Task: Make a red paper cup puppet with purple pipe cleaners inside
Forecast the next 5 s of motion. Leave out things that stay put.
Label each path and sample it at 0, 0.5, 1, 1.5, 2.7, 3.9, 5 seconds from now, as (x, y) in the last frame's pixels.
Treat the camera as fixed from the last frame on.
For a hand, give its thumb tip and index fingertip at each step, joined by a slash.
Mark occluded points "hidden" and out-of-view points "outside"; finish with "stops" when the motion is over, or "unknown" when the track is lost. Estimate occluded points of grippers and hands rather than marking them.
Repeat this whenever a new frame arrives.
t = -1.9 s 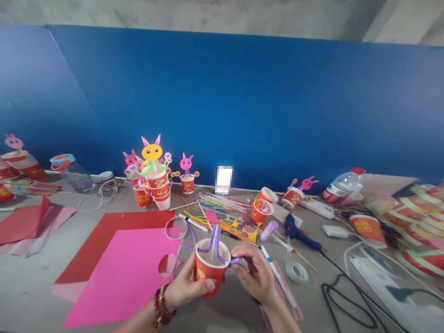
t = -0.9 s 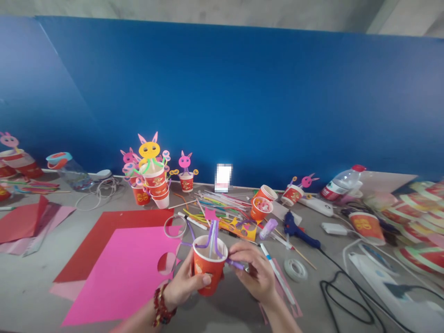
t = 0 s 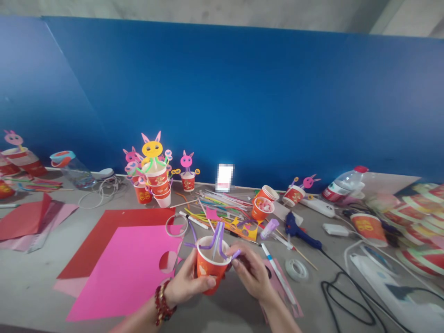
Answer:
red paper cup with purple stems: (212, 265) (214, 267) (215, 266) (216, 271) (217, 251) (214, 253) (210, 252)
left hand: (214, 281)/(217, 248) (199, 264)/(209, 240) (199, 247)/(204, 229) (195, 251)/(201, 251) (208, 256)/(204, 231) (222, 263)/(205, 230) (218, 263)/(204, 230)
right hand: (234, 261)/(226, 256) (239, 262)/(232, 260) (238, 263)/(231, 260) (243, 272)/(233, 270) (235, 263)/(229, 260) (231, 273)/(226, 262) (311, 237)/(308, 226)

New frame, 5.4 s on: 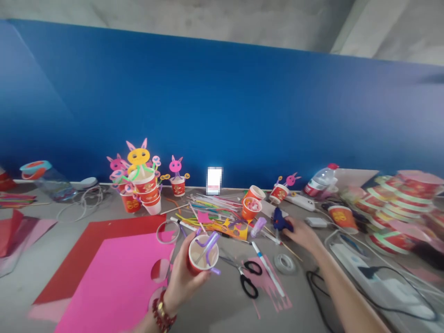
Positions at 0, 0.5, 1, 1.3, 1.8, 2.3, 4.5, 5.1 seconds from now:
red paper cup with purple stems: (203, 254) (204, 254) (205, 256) (207, 258) (206, 259) (206, 258) (211, 275) (211, 275)
blue hot glue gun: (280, 221) (309, 220) (279, 252) (253, 278) (250, 279) (250, 280) (239, 254) (238, 254)
left hand: (211, 266)/(196, 233) (210, 265)/(197, 233) (214, 271)/(199, 234) (215, 273)/(199, 237) (215, 273)/(200, 238) (215, 272)/(199, 238) (220, 299)/(204, 245) (221, 299)/(205, 246)
right hand: (285, 228)/(284, 223) (300, 223)/(299, 228) unknown

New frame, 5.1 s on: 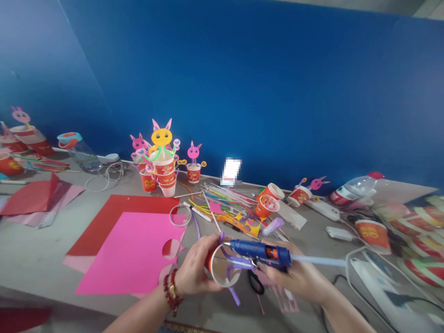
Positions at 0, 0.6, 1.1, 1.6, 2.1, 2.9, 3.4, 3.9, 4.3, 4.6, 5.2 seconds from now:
red paper cup with purple stems: (222, 265) (222, 265) (222, 265) (222, 264) (219, 258) (220, 255) (220, 256) (222, 259) (226, 262) stops
blue hot glue gun: (262, 254) (262, 254) (262, 252) (263, 252) (329, 236) (301, 228) (299, 232) stops
left hand: (229, 290)/(219, 236) (229, 288)/(222, 238) (229, 284)/(223, 239) (229, 285)/(226, 241) (225, 279)/(217, 234) (226, 275)/(216, 231) (226, 280)/(215, 232) (227, 286)/(219, 236) (233, 291)/(225, 238) stops
right hand: (265, 264)/(268, 270) (263, 263)/(265, 268) (260, 261)/(266, 269) (263, 264)/(268, 272) (309, 236)/(303, 239) (311, 239)/(304, 228) (314, 238)/(308, 226) (234, 237)/(226, 235) (234, 240)/(227, 244) (234, 240)/(229, 245) (235, 238)/(233, 249)

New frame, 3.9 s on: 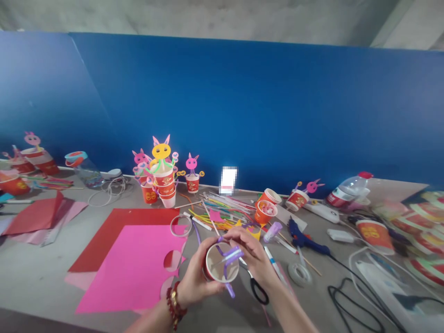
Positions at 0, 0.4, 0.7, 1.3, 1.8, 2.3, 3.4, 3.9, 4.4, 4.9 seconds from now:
red paper cup with purple stems: (221, 264) (226, 266) (226, 266) (227, 269) (229, 270) (229, 271) (217, 258) (218, 255) (214, 255) (214, 256)
left hand: (227, 291)/(218, 241) (234, 296)/(223, 243) (235, 295)/(223, 244) (236, 293)/(224, 247) (237, 296)/(227, 251) (237, 297)/(227, 250) (225, 277)/(213, 238) (222, 275)/(213, 235) (221, 276)/(210, 237) (219, 275)/(210, 237)
right hand: (232, 240)/(224, 240) (232, 244)/(226, 249) (233, 244)/(227, 250) (233, 242)/(232, 253) (233, 248)/(231, 249) (232, 246)/(232, 249) (228, 273)/(220, 237) (228, 277)/(221, 234) (220, 281)/(218, 234) (228, 278)/(218, 236)

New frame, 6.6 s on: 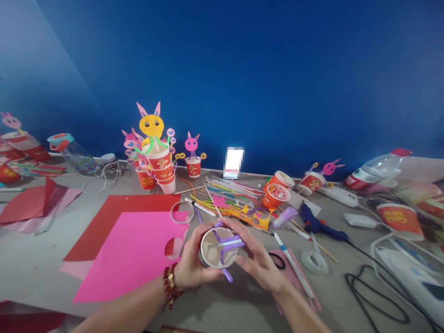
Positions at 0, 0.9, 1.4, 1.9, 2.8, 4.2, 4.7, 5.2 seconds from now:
red paper cup with purple stems: (219, 248) (214, 272) (226, 278) (226, 279) (225, 280) (213, 236) (213, 236) (215, 239)
left hand: (226, 278)/(215, 228) (199, 245)/(230, 261) (215, 259)/(240, 274) (216, 265)/(241, 274) (217, 266)/(241, 274) (220, 248)/(205, 220) (219, 246)/(205, 221) (220, 249)/(210, 223)
right hand: (236, 257)/(226, 222) (242, 245)/(231, 228) (238, 247)/(239, 247) (238, 247)/(238, 247) (237, 251)/(237, 252) (224, 256)/(226, 228) (224, 255)/(226, 228) (242, 238)/(237, 227)

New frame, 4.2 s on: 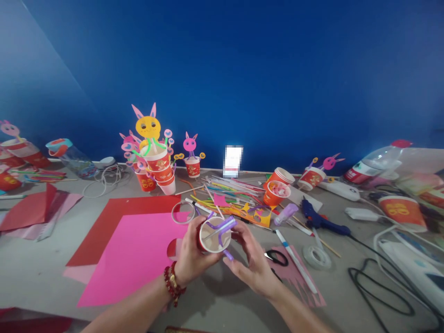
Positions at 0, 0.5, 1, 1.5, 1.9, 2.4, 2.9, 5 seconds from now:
red paper cup with purple stems: (214, 236) (214, 235) (216, 238) (221, 242) (211, 232) stops
left hand: (222, 247)/(205, 219) (220, 246)/(206, 220) (221, 248)/(211, 222) (225, 252)/(217, 226) (221, 241)/(206, 216) (221, 247)/(205, 220) (221, 249)/(205, 221) (219, 247)/(207, 216)
right hand: (226, 255)/(226, 227) (226, 254)/(226, 227) (243, 237)/(237, 226) (242, 235)/(242, 235) (232, 240)/(228, 222) (223, 253)/(226, 224) (223, 254)/(226, 224) unknown

